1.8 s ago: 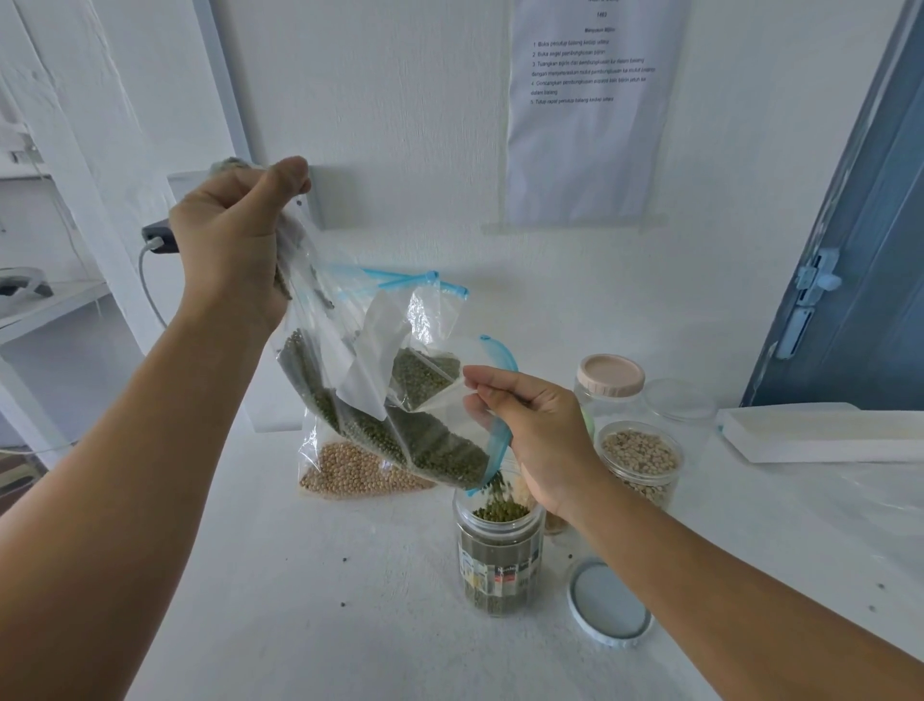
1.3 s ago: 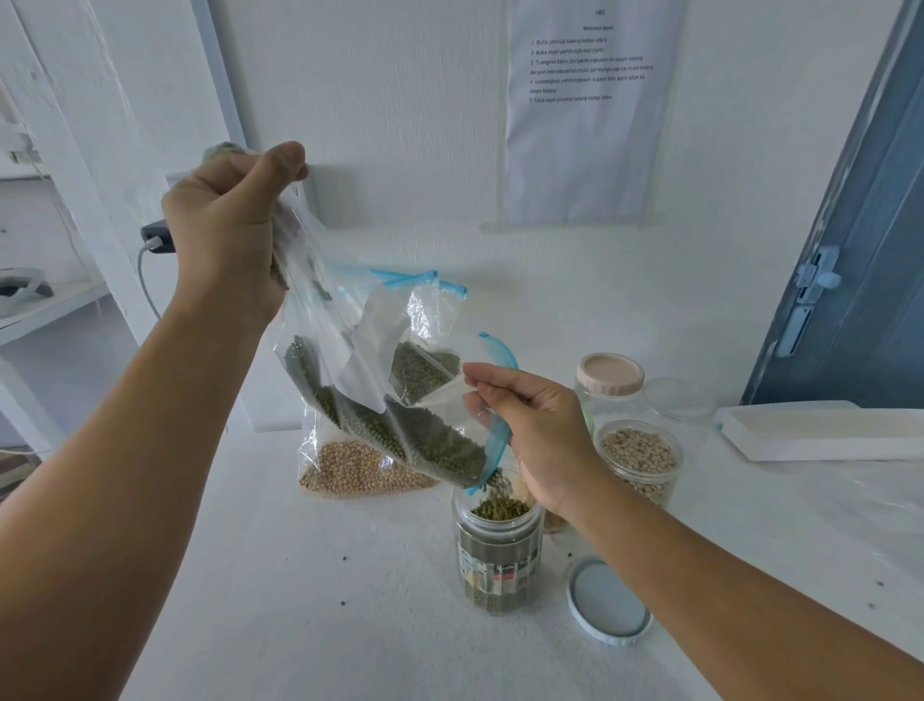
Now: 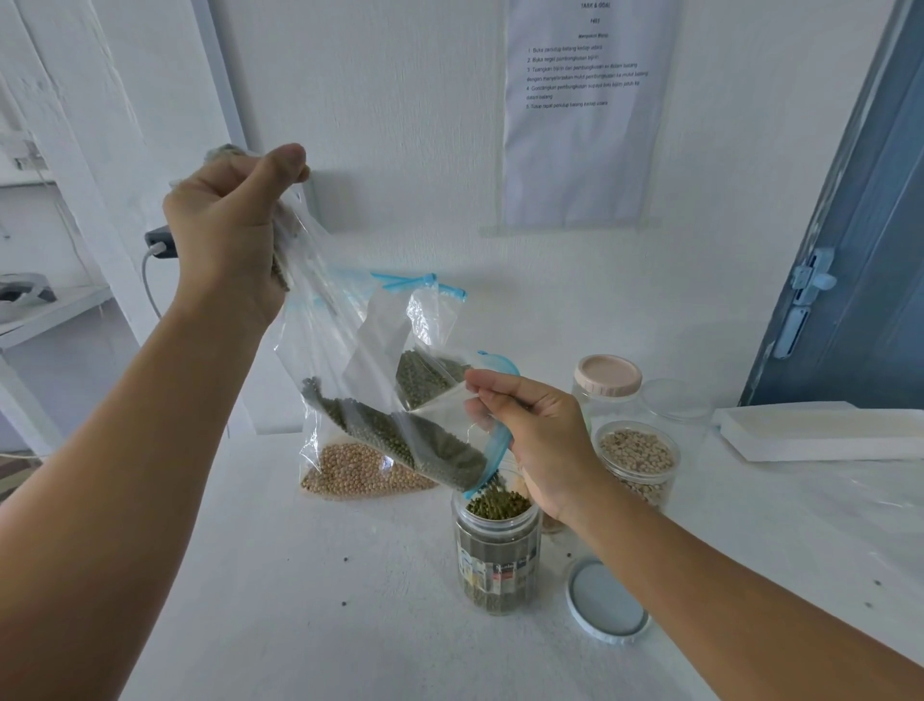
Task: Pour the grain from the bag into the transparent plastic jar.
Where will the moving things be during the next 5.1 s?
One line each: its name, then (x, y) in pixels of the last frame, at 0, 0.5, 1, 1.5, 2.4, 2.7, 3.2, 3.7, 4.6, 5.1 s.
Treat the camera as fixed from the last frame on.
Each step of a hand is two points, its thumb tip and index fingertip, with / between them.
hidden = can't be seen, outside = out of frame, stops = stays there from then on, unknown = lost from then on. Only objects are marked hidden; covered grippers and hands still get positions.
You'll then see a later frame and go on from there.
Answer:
clear zip bag of green beans: (384, 373) (385, 371) (387, 370) (385, 370) (369, 385) (362, 412) (372, 469) (390, 499) (396, 499) (376, 475)
left hand: (306, 164)/(293, 184) (306, 159)/(290, 183) (309, 158)/(292, 179) (300, 157)/(291, 179) (253, 211)/(243, 231) (222, 286)/(222, 301) (257, 405)/(258, 415) (323, 538)/(336, 526) (375, 354)/(393, 382) (336, 317)/(347, 333)
right hand: (478, 395)/(469, 375) (483, 396)/(473, 376) (484, 399)/(474, 379) (485, 403)/(475, 379) (473, 391)/(457, 372) (465, 379)/(448, 364) (454, 392)/(435, 378) (447, 377)/(423, 370) (419, 379)/(389, 393) (420, 389)/(395, 390)

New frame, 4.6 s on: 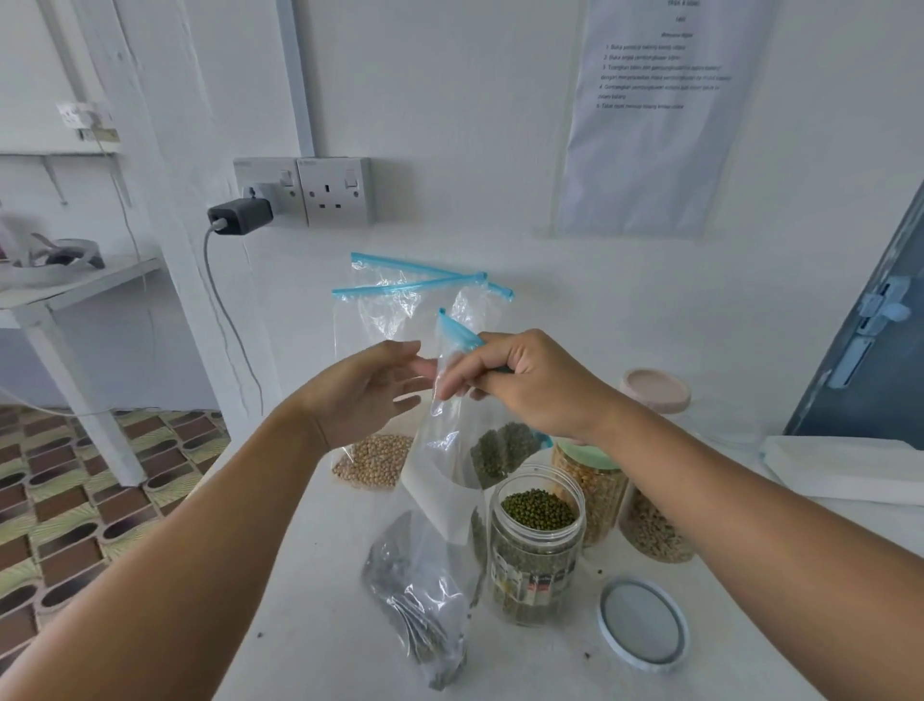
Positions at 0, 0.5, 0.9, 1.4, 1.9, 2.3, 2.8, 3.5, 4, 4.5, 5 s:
clear zip bag of green beans: (440, 499) (423, 472) (422, 433) (418, 435) (419, 443) (403, 446) (414, 442) (440, 413) (426, 399) (428, 397) (436, 408)
left hand: (432, 348)/(444, 378) (396, 308)/(406, 324) (380, 291)/(390, 303) (362, 296)/(374, 307) (397, 319)/(405, 327) (390, 313)/(400, 324) (357, 506)/(374, 511) (372, 459)/(388, 472) (300, 412)/(322, 413) (304, 409)/(302, 417) (327, 410)/(323, 398)
right hand: (471, 378)/(442, 390) (472, 388)/(448, 387) (499, 358)/(458, 371) (473, 358)/(441, 366) (432, 383)/(409, 391) (411, 373)/(382, 375) (449, 367)/(416, 371) (465, 307)/(425, 306) (497, 334)/(464, 327) (507, 336)/(477, 327) (503, 350)/(474, 340)

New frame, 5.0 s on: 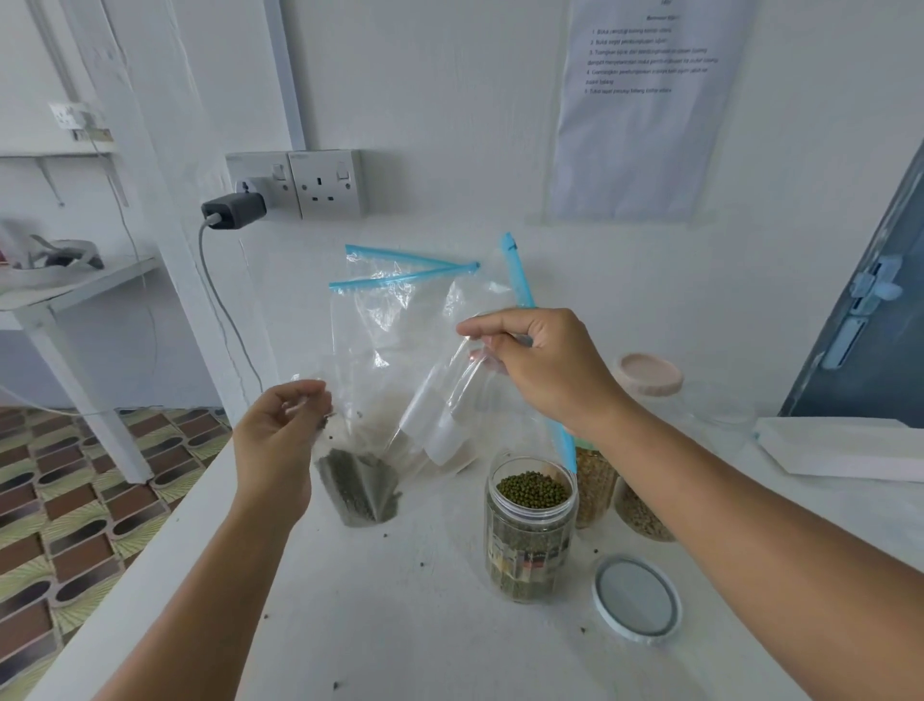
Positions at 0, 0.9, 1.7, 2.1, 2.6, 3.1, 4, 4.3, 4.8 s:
clear zip bag of green beans: (430, 393) (424, 383) (422, 358) (441, 349) (458, 351) (457, 326) (470, 330) (457, 312) (473, 331)
left hand: (325, 399)/(320, 387) (298, 334)/(334, 312) (279, 261)/(312, 224) (301, 241)/(334, 205) (336, 229)/(379, 196) (333, 184)/(384, 148) (354, 173)/(406, 136) (339, 150)/(395, 109) (371, 158)/(432, 120)
right hand: (494, 335)/(465, 325) (518, 346)/(492, 337) (513, 407)/(497, 339) (530, 391)/(515, 330) (531, 418)/(520, 353) (530, 397)/(523, 332) (531, 403)/(527, 336) (522, 397)/(522, 326) (527, 410)/(531, 337)

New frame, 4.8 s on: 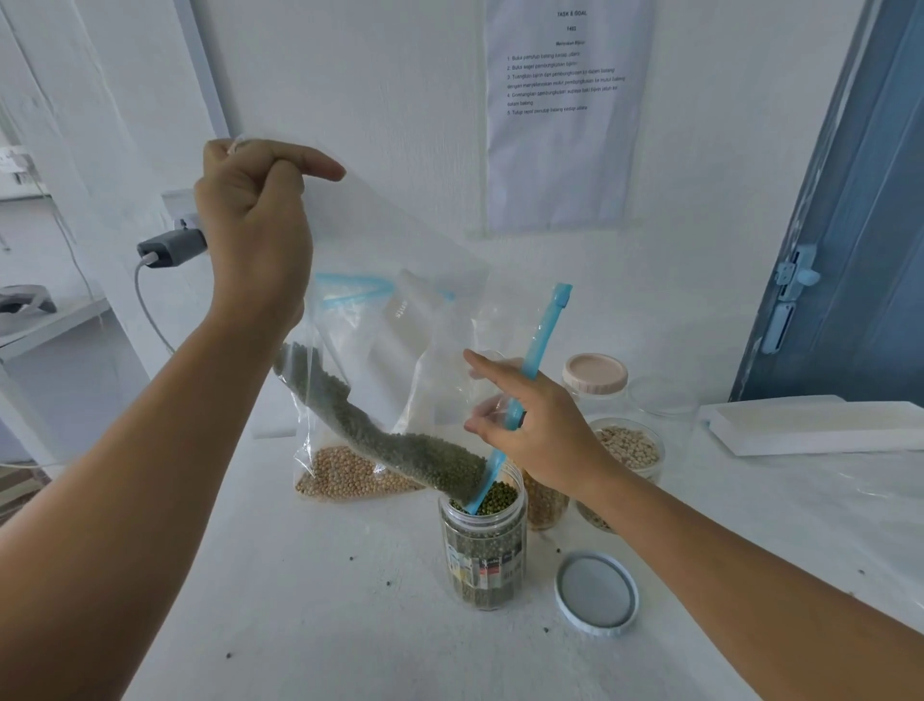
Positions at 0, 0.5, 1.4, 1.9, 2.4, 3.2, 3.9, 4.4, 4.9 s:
clear zip bag of green beans: (404, 350) (407, 349) (401, 330) (401, 326) (400, 327) (400, 335) (403, 336) (402, 340) (393, 328)
left hand: (285, 195)/(336, 158) (287, 188)/(342, 152) (281, 160)/(338, 125) (284, 157)/(339, 122) (280, 160)/(334, 123) (284, 171)/(337, 134) (285, 174)/(338, 137) (287, 180)/(340, 144) (270, 164)/(323, 126)
right hand: (470, 421)/(467, 350) (468, 419)/(466, 348) (461, 408)/(462, 333) (458, 409)/(461, 332) (456, 411)/(461, 331) (455, 414)/(460, 334) (455, 416)/(459, 341) (455, 419)/(456, 342) (455, 406)/(457, 330)

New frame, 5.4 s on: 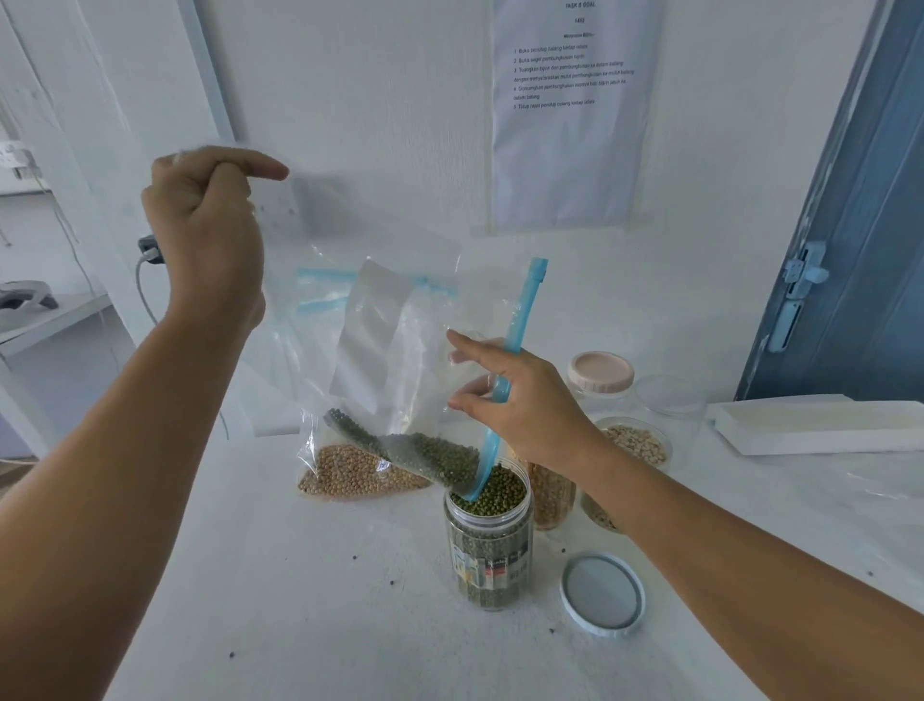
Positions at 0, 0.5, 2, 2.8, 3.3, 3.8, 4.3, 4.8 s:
clear zip bag of green beans: (381, 341) (352, 372) (307, 495) (295, 495) (289, 487) (284, 469) (288, 472) (291, 476)
left hand: (234, 205)/(278, 165) (193, 301)/(224, 268) (328, 384)/(355, 405) (304, 343)/(313, 374) (252, 355)/(270, 379) (223, 354)/(241, 372) (228, 368)/(247, 382) (273, 406)/(260, 390)
right hand: (457, 398)/(450, 331) (440, 393)/(423, 338) (384, 406)/(352, 410) (401, 455)/(376, 445) (413, 389)/(370, 405) (399, 344)/(354, 365) (392, 346)/(354, 360) (402, 385)/(384, 379)

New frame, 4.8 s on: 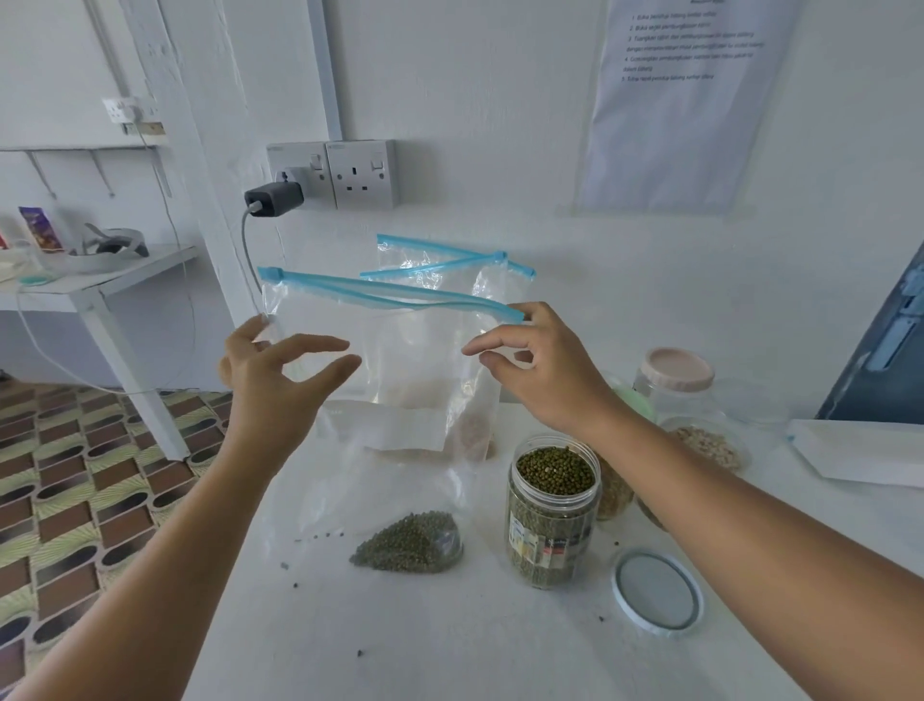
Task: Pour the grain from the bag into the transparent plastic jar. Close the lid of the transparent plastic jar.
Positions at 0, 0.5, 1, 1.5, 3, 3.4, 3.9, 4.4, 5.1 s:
clear zip bag of green beans: (383, 426) (393, 468) stops
pale blue-grey jar lid: (657, 590) (657, 590) (662, 594) (650, 555) (556, 464) (558, 468) stops
left hand: (361, 360)/(350, 344) (546, 482)/(519, 416) (599, 541)/(544, 436) (601, 543)/(545, 435) (576, 542)/(543, 441) (575, 543)/(539, 438) (575, 547)/(530, 431) (570, 546)/(536, 439) (574, 546)/(530, 432)
right hand: (482, 355)/(466, 347) (558, 417)/(544, 404) (638, 585)/(621, 533) (641, 596)/(626, 506) (553, 510)/(574, 434) (549, 512)/(566, 424) (542, 508)/(571, 432) (547, 515)/(573, 433) (551, 509)/(564, 425)

